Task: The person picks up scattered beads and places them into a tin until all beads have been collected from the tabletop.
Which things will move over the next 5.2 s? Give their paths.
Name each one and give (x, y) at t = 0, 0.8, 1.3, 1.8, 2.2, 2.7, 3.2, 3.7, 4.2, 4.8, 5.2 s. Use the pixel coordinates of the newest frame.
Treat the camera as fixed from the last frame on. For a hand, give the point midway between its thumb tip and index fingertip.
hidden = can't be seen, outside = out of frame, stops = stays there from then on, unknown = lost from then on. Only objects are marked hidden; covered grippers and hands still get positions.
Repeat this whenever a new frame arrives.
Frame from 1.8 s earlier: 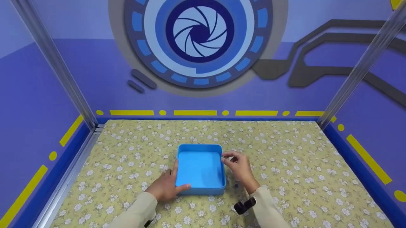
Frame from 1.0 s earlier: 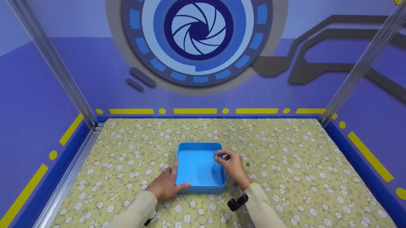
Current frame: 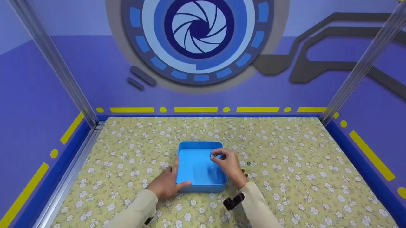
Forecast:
green glass bead: (211, 155) (196, 174) (196, 174) (196, 174) (196, 174) hidden hidden hidden hidden hidden hidden
right hand: (213, 157) (211, 157) (213, 157) (217, 157) (221, 156) (229, 156) (233, 156) (236, 156) (240, 156) (245, 158) (249, 159)

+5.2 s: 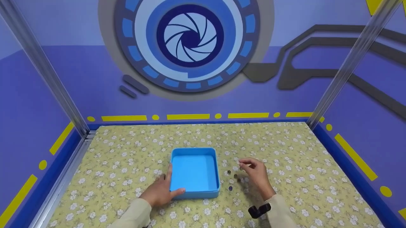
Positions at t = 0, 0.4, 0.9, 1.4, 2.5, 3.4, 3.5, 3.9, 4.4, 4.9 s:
right hand: (241, 164) (242, 165) (246, 167) (248, 172) (243, 178) (240, 182) (240, 182) (239, 182) (240, 181) (240, 177)

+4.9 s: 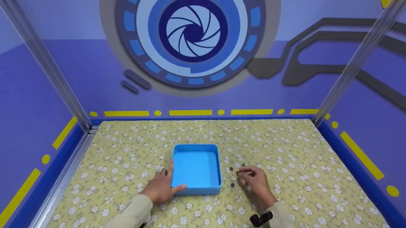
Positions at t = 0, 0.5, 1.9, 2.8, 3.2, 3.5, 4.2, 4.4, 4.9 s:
dark red glass bead: (240, 172) (240, 170) (234, 163) (230, 161) (228, 161) (226, 160) (222, 161) (220, 160) (217, 161)
right hand: (242, 174) (243, 172) (236, 165) (232, 163) (231, 163) (229, 163) (225, 162) (223, 162) (219, 162)

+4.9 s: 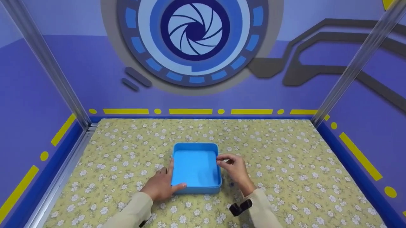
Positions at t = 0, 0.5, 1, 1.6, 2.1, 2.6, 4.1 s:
dark red glass bead: (217, 160) (215, 159) (213, 159) (210, 158) (211, 158) (205, 156) (186, 181)
right hand: (219, 161) (217, 161) (213, 161) (209, 160) (209, 160) (208, 159) (215, 157)

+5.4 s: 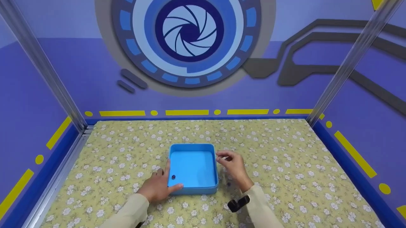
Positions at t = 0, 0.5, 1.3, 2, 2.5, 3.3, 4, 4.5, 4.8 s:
right hand: (219, 158) (221, 159) (225, 161) (230, 161) (233, 162) (235, 163) (236, 167) stops

